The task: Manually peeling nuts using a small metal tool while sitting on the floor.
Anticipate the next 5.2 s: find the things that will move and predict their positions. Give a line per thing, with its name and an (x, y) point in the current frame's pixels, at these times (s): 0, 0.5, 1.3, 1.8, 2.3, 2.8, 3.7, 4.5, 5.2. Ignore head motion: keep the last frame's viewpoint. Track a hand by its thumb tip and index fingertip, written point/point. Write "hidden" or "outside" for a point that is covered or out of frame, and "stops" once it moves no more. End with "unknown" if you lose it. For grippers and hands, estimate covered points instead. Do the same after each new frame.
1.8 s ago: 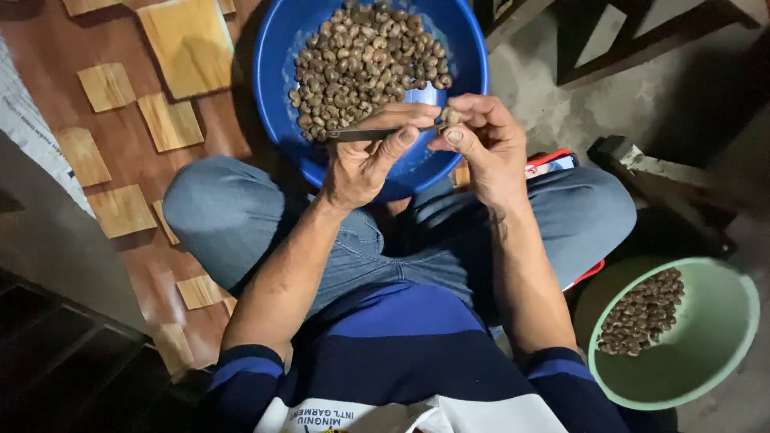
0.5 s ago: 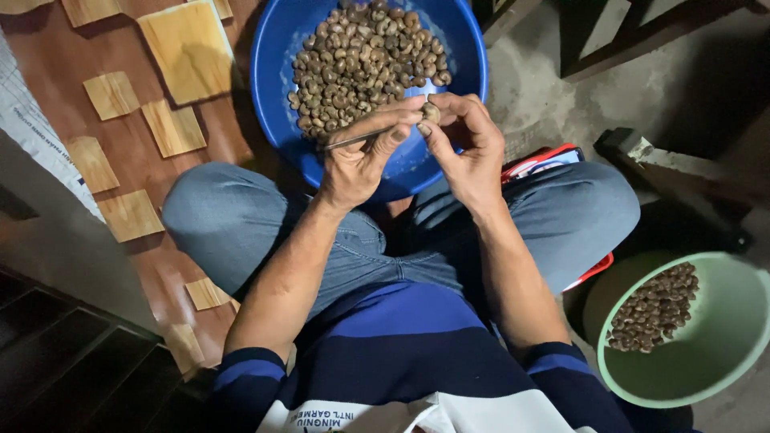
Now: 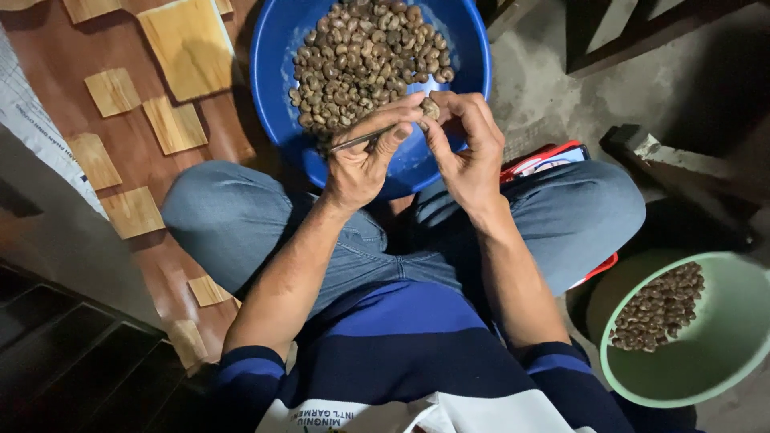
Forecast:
small metal knife: (367, 136) (380, 146) (369, 135) (358, 127) (367, 138) (367, 139) (366, 121) (355, 107) (337, 70)
brown cashew nut: (430, 109) (432, 111) (424, 113) (428, 110) (429, 109) (429, 111) (638, 135) hidden hidden
left hand: (404, 123)/(422, 107) (420, 137)/(430, 123) (407, 125)/(420, 112) (394, 121)/(409, 109) (407, 128)/(421, 116) (406, 124)/(421, 115) (393, 118)/(403, 101) (381, 105)/(387, 85) (364, 57)/(373, 42)
right hand: (424, 115)/(433, 89) (426, 118)/(432, 96) (418, 118)/(424, 98) (428, 124)/(435, 99) (428, 122)/(440, 100) (426, 122)/(439, 102) (641, 147)/(662, 130) (696, 118)/(704, 110) (405, 105)/(404, 88)

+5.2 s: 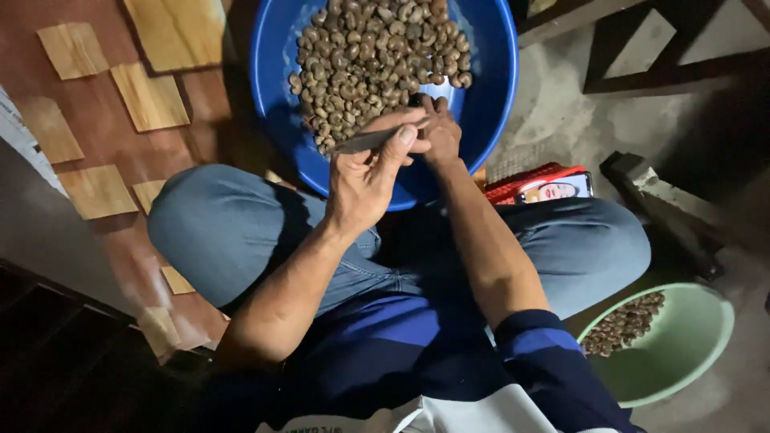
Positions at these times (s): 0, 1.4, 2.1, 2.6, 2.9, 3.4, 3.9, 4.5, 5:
small metal knife: (375, 140) (427, 221) (430, 213) (424, 212) (424, 208) (430, 217) (423, 210) (436, 215) (414, 204)
left hand: (409, 133)/(419, 114) (485, 222)/(493, 204) (479, 213)/(491, 201) (475, 205)/(489, 189) (477, 204)/(487, 188) (479, 211)/(494, 197) (474, 206)/(487, 188) (479, 215)/(495, 202) (459, 206)/(480, 191)
right hand: (420, 123)/(423, 104) (491, 191)/(484, 162) (475, 196)/(486, 172) (477, 190)/(494, 167) (478, 189)/(494, 170) (493, 187)/(501, 172) (492, 194)/(501, 179) (477, 194)/(500, 187) (468, 200)/(497, 196)

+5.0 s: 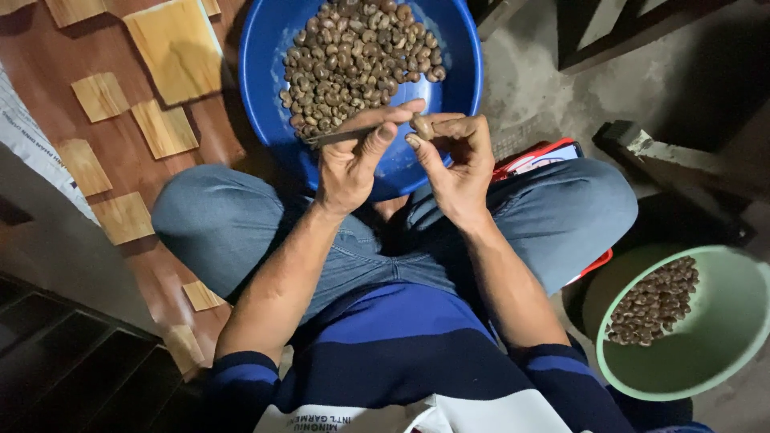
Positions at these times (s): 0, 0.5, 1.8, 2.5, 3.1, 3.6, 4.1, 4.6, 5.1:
small metal knife: (353, 133) (365, 137) (373, 142) (351, 125) (365, 111) (338, 111) (329, 95) (340, 93) (341, 111)
brown cashew nut: (421, 126) (426, 129) (426, 119) (482, 129) hidden hidden hidden hidden hidden
left hand: (391, 128)/(410, 114) (403, 131)/(417, 122) (409, 134)/(420, 122) (391, 123)/(398, 104) (391, 102)/(400, 84) (363, 102)/(376, 80) (356, 80)/(369, 70) (364, 81)/(375, 69) (371, 102)/(388, 88)
right hand: (412, 138)/(438, 129) (415, 138)/(438, 124) (416, 130)/(431, 107) (483, 126)/(509, 116) (579, 248)/(596, 243) (592, 57)/(607, 45) (422, 82)/(419, 69) (404, 108)/(403, 90) (443, 114)/(440, 84)

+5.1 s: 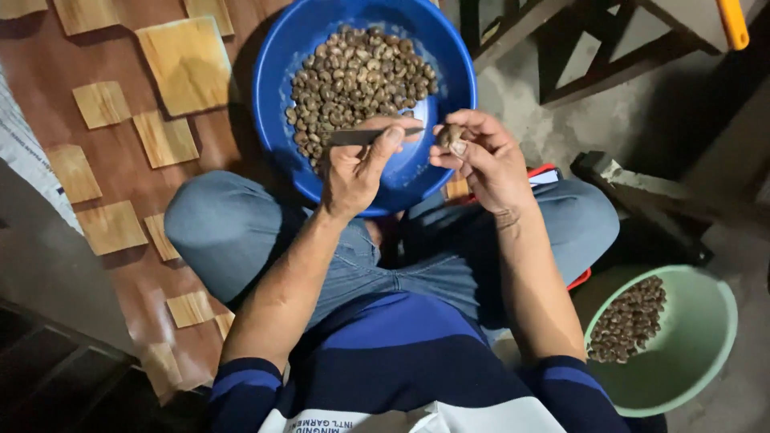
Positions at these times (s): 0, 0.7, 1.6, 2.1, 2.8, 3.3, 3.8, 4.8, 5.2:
small metal knife: (368, 137) (387, 152) (390, 155) (393, 153) (391, 161) (389, 160) (382, 153) (392, 154) (393, 157)
left hand: (397, 131)/(413, 119) (427, 145)/(437, 133) (430, 144)/(440, 132) (430, 147)/(438, 133) (426, 155)/(435, 142) (423, 155)/(432, 141) (420, 142)/(433, 129) (431, 146)/(440, 135) (431, 149)/(440, 135)
right hand: (457, 144)/(453, 115) (452, 148)/(441, 120) (451, 144)/(435, 115) (450, 147)/(442, 115) (461, 146)/(443, 117) (464, 146)/(441, 119) (448, 145)/(440, 118) (451, 136)/(444, 113) (452, 139)/(446, 107)

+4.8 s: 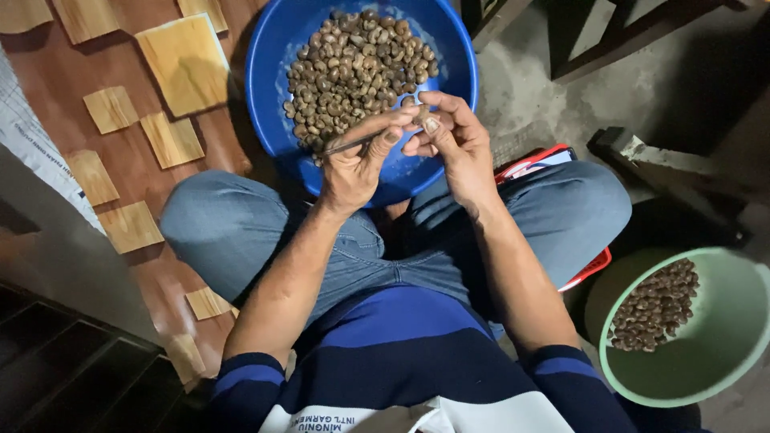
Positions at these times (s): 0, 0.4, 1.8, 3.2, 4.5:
right hand: (430, 119)/(423, 96) (430, 121)/(423, 90) (426, 134)/(418, 105) (436, 126)/(419, 101) (422, 138)/(413, 100)

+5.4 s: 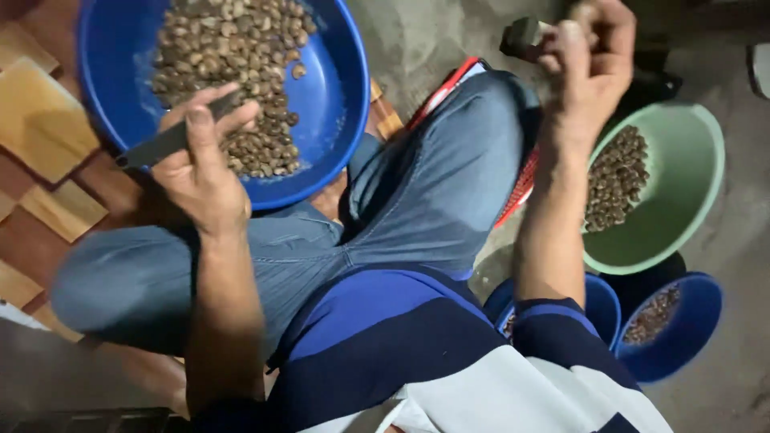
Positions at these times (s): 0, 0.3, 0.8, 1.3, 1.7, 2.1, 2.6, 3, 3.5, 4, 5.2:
small metal knife: (180, 135) (202, 134) (137, 125) (73, 116) (30, 110) (57, 113) (178, 139) (182, 143) (179, 142) (174, 135) (169, 137)
brown cashew nut: hidden hidden hidden hidden hidden (215, 84) (273, 91) (272, 92) (269, 100) (265, 101) (262, 94)
left hand: (201, 114)/(206, 92) (214, 118)/(237, 95) (392, 405)/(416, 396) (237, 313)/(262, 291) outside/(44, 62) (85, 100)/(72, 62) (223, 117)/(224, 98) (223, 120)/(225, 105) (221, 115)/(227, 99) (216, 111)/(224, 96) (213, 113)/(221, 95)
right hand: (567, 30)/(591, 8) (528, 149)/(538, 134) outside (278, 119)/(252, 98) (287, 132)/(281, 125) (217, 95)/(205, 81) (291, 95)/(262, 70) (287, 98)/(263, 72) (282, 110)/(266, 79) (278, 114)/(264, 79) (278, 102)/(257, 71)

